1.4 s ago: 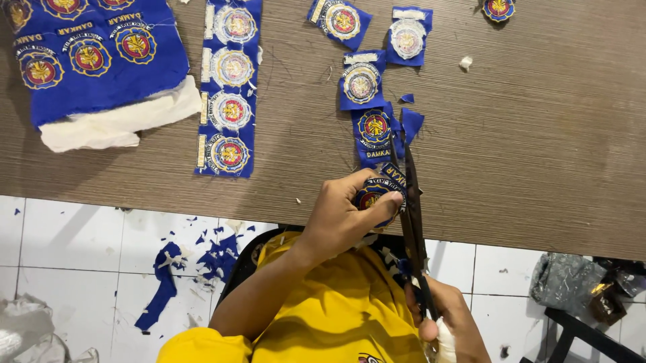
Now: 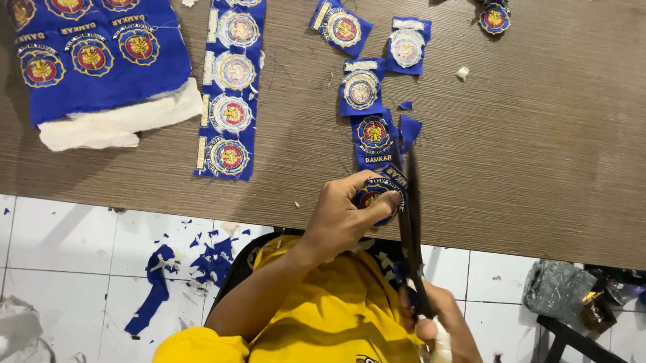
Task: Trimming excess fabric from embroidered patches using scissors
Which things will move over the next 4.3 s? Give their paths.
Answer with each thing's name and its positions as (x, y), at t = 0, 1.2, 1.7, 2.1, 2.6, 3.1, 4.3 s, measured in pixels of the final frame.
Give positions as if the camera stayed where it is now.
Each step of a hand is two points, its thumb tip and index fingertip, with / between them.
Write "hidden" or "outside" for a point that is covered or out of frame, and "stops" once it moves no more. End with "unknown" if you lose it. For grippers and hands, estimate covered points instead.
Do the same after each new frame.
large black scissors: (414, 252) (453, 224) (457, 235) (459, 231) (491, 229) (433, 265) (423, 259)
trimmed DAMKAR patch: (382, 192) (396, 188) (412, 171) (414, 180) (408, 179) (393, 176) (398, 173)
left hand: (396, 196)/(391, 200) (346, 161)/(402, 182) (400, 181)/(394, 147) (395, 188)/(373, 118) (386, 184)/(397, 151) (391, 182)/(399, 159) (384, 188)/(397, 162)
right hand: (440, 328)/(406, 317) (457, 278)/(423, 268) (439, 289)/(476, 247) (443, 272)/(488, 273) (480, 284)/(480, 272) (442, 320)/(447, 329) (438, 320)/(437, 318)

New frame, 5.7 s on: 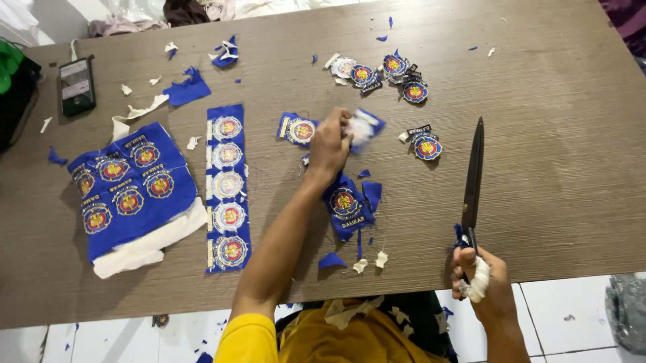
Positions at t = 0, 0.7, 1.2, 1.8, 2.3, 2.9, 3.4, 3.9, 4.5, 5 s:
large black scissors: (469, 217) (466, 214) (463, 217) (450, 263) (449, 277) (445, 275) (442, 271) (443, 269) (443, 264) (443, 262)
patch on blue fabric square: (361, 128) (403, 147) (383, 128) (393, 134) (442, 169) (425, 187) (438, 185) (427, 184) (431, 184) (432, 184)
left hand: (351, 136)/(349, 119) (397, 156)/(393, 146) (389, 148)/(384, 145) (394, 153)/(392, 147) (421, 193)/(427, 163) (415, 209)/(412, 143) (421, 201)/(406, 139) (427, 204)/(415, 181) (425, 204)/(406, 179) (424, 204)/(403, 179)
right hand: (463, 255)/(462, 260) (459, 246)/(454, 261) (452, 249)/(450, 260) (470, 318)/(438, 317) (460, 333)/(444, 336) (449, 323)/(443, 330) (451, 325)/(433, 324) (448, 321)/(435, 324) (448, 311)/(441, 324) (441, 311)/(444, 327)

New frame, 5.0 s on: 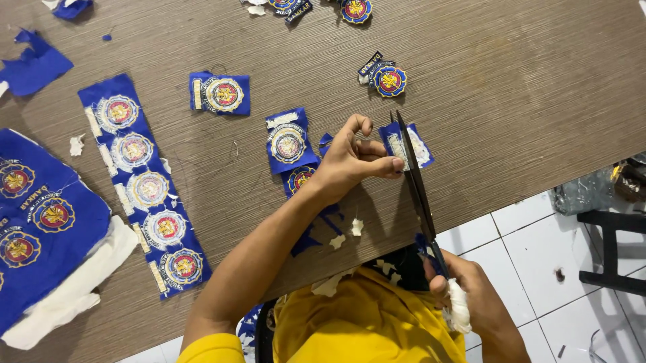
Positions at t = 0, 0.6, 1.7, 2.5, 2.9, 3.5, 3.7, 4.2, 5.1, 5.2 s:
left hand: (397, 164)/(366, 137) (397, 160)/(381, 130) (396, 160)/(397, 141) (398, 169)/(363, 138) (398, 171)/(365, 141) (398, 170)/(365, 140) (402, 170)/(381, 140) (408, 170)/(400, 156) (410, 177)/(409, 171) (411, 179)/(412, 169)
right hand: (435, 278)/(437, 284) (448, 288)/(421, 279) (443, 285)/(437, 286) (441, 294)/(432, 287) (440, 291)/(436, 286) (433, 282)/(437, 289) (439, 283)/(431, 282) (443, 288)/(418, 277) stops

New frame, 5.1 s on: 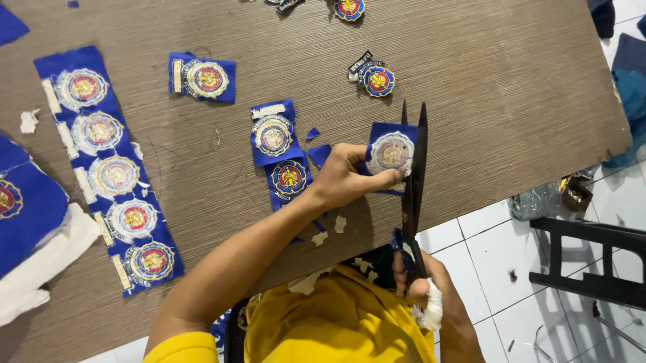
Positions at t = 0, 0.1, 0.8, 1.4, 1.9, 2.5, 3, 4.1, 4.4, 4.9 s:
patch on blue fabric square: (393, 155) (393, 157) (393, 156) (389, 171) (395, 176) (387, 173) (383, 170) (390, 181) (391, 183) (388, 169)
right hand: (427, 287)/(396, 270) (426, 287)/(399, 273) (414, 274)/(409, 276) (422, 284)/(400, 274) (420, 285)/(399, 271) (415, 285)/(405, 277) (414, 278)/(409, 280) (409, 282)/(395, 262) (413, 282)/(394, 264) (401, 265)/(406, 263)

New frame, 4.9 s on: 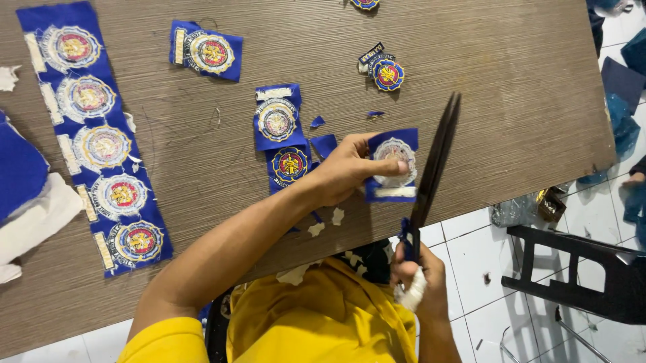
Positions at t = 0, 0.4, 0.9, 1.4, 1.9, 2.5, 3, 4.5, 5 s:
large black scissors: (419, 212) (415, 232) (418, 231) (418, 229) (417, 227) (416, 225) (416, 223) (417, 231) (419, 231)
patch on blue fabric square: (393, 164) (390, 151) (393, 161) (395, 163) (394, 163) (396, 171) (399, 176) (393, 176) (391, 177)
left hand: (405, 171)/(402, 160) (404, 152)/(395, 150) (405, 172)/(398, 169) (407, 173)/(402, 172) (405, 172)/(400, 171) (408, 176)/(404, 178) (414, 181)/(405, 185) (409, 180)/(393, 188) (406, 181)/(396, 188)
right hand: (395, 261)/(398, 260) (432, 299)/(404, 283) (431, 291)/(410, 281) (434, 287)/(411, 282) (432, 292)/(408, 281) (428, 290)/(402, 276) (422, 286)/(401, 275) (434, 300)/(408, 288) (432, 300)/(414, 289)

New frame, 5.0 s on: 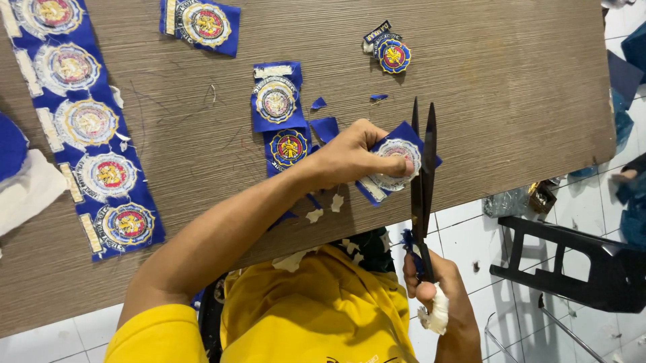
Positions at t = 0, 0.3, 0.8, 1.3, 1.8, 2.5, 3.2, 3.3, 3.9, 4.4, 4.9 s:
large black scissors: (420, 220) (420, 222) (419, 224) (415, 217) (415, 223) (415, 220) (414, 214) (413, 213) (453, 194) (493, 168) (530, 176)
patch on blue fabric square: (396, 163) (390, 165) (387, 165) (393, 173) (385, 172) (380, 175) (392, 178) (392, 178) (405, 176) (405, 200) (421, 157)
left hand: (412, 167)/(401, 175) (404, 172)/(389, 178) (405, 164)/(392, 168) (411, 170)/(409, 174) (407, 171)/(379, 176) (402, 173)/(361, 164) (415, 168)/(384, 179) (415, 168)/(390, 180) (416, 184)/(414, 174) (414, 197)/(427, 178) (420, 173)/(426, 170)
right hand: (433, 289)/(412, 277) (435, 291)/(419, 281) (425, 284)/(419, 282) (429, 285)/(402, 274) (437, 294)/(408, 280) (429, 292)/(411, 276) (425, 280)/(401, 264) (424, 278)/(401, 265) (426, 243)/(417, 234) (423, 194)/(437, 192) (446, 181)/(454, 190)

